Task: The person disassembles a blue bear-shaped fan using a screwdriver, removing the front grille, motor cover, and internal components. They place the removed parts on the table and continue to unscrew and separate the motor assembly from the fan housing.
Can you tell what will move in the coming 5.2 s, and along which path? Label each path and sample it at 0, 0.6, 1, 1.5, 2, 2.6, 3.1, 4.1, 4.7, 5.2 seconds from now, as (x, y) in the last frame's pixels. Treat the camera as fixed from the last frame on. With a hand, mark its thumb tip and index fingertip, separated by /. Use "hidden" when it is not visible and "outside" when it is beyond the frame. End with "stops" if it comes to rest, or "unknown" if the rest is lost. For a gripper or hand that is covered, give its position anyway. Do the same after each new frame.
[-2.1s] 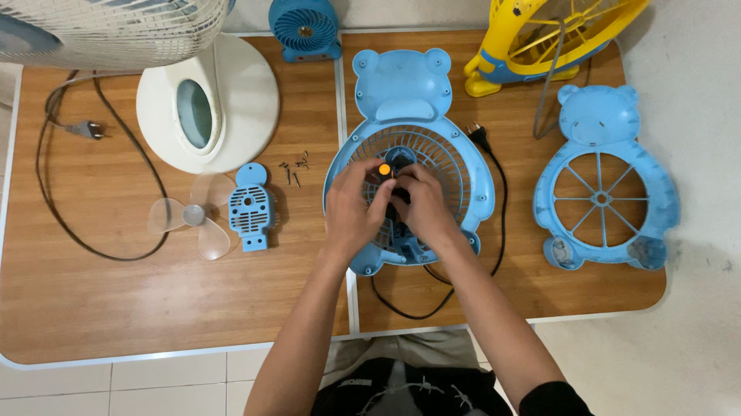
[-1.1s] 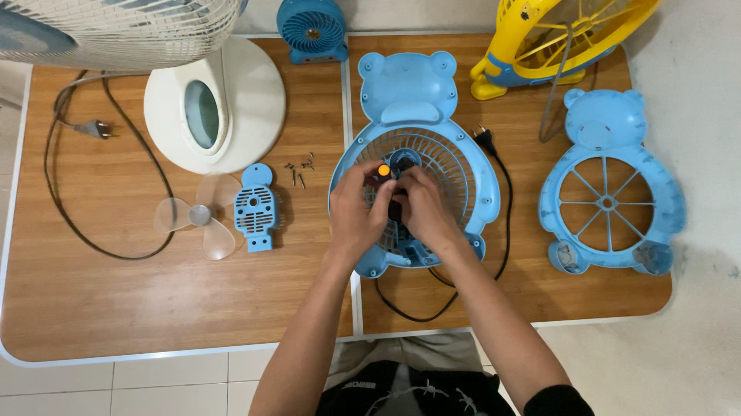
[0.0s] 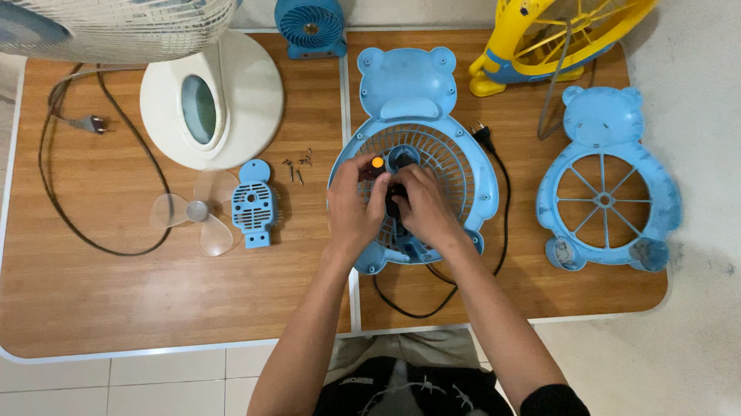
black screwdriver with orange cap: (376, 166) (378, 167) (378, 167) (376, 167) (374, 166) (376, 166) (375, 166) (365, 162) (372, 162) (381, 184)
left hand: (387, 174)/(376, 156) (390, 175)/(376, 157) (388, 175)/(376, 157) (387, 174)/(374, 156) (386, 176)/(373, 157) (386, 175)/(373, 156) (386, 174)/(373, 157) (368, 172)/(362, 149) (370, 173)/(370, 151) (397, 198)/(390, 164)
right hand: (397, 198)/(393, 183) (398, 192)/(392, 185) (390, 193)/(396, 188) (391, 197)/(398, 189) (390, 200)/(396, 188) (390, 195)/(397, 187) (394, 196)/(392, 189) (393, 201)/(391, 196) (395, 192)/(392, 183) (399, 180)/(406, 155)

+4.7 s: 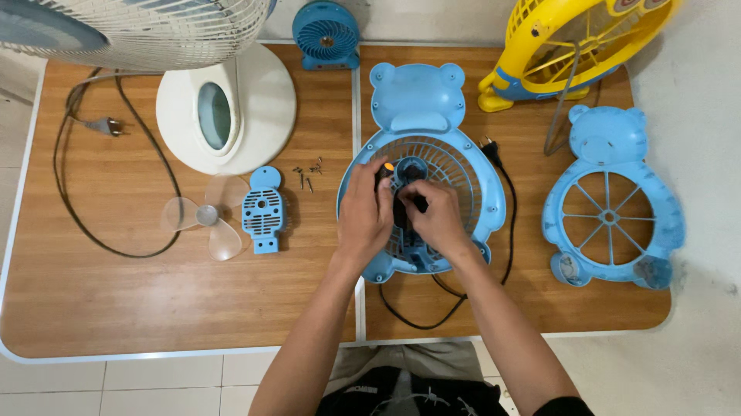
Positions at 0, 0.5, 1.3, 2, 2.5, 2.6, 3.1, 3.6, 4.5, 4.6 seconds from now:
black screwdriver with orange cap: (386, 171) (395, 193) (308, 179) (310, 185) (335, 179) (327, 173) (338, 204) (320, 198) (447, 171) (455, 171)
left hand: (383, 182)/(384, 160) (410, 207)/(404, 174) (316, 190)/(309, 175) (311, 200)/(310, 178) (344, 188)/(336, 170) (334, 186)/(325, 170) (343, 209)/(333, 201) (303, 208)/(307, 206) (454, 186)/(450, 158) (464, 186)/(462, 155)
right hand: (405, 201)/(403, 192) (411, 189)/(418, 165) (334, 194)/(331, 172) (336, 183)/(336, 165) (437, 172)/(433, 150) (445, 184)/(441, 161) (379, 206)/(377, 188) (380, 198)/(379, 185) (452, 201)/(447, 180) (451, 200)/(448, 180)

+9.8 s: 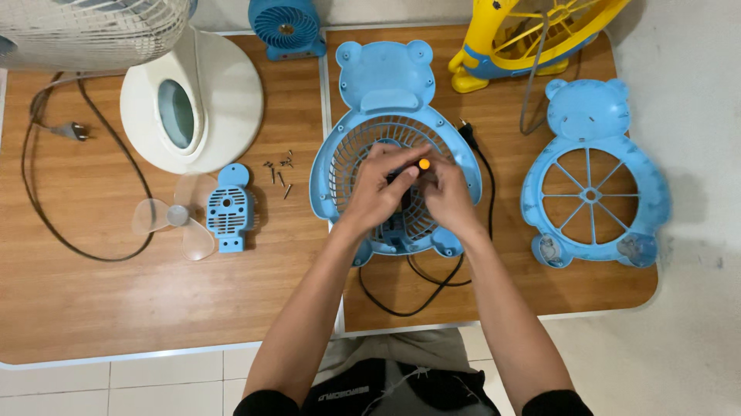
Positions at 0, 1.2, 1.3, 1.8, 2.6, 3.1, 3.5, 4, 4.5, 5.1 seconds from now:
black screwdriver with orange cap: (424, 166) (409, 169) (411, 168) (404, 176) (414, 171) stops
left hand: (416, 173)/(427, 146) (415, 179)/(403, 162) (416, 179)/(402, 162) (417, 184)/(401, 169) (427, 178)/(408, 159) (422, 180)/(416, 159) (411, 181)/(419, 146) (421, 182)/(408, 156) (406, 178)/(411, 157) (415, 182)/(417, 155)
right hand: (422, 177)/(410, 160) (409, 181)/(413, 170) (414, 181)/(413, 170) (407, 187)/(412, 173) (417, 186)/(417, 170) (418, 190)/(413, 169) (419, 184)/(410, 165) stops

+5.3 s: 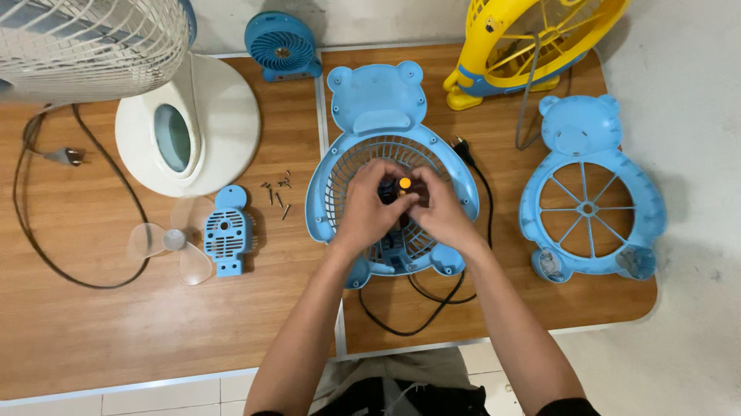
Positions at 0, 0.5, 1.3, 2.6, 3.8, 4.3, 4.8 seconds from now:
black screwdriver with orange cap: (404, 185) (403, 178) (413, 179) (395, 174) (393, 195) (393, 202) (392, 203)
left hand: (414, 198)/(401, 176) (407, 193)/(411, 167) (414, 192)/(403, 172) (405, 186)/(387, 165) (380, 207)/(385, 188) (382, 207)/(383, 199) (383, 207)/(384, 199)
right hand: (410, 203)/(405, 183) (410, 193)/(400, 177) (412, 200)/(409, 178) (406, 206)/(404, 198) (407, 207)/(407, 190) (403, 208)/(406, 195) (406, 203)/(400, 197)

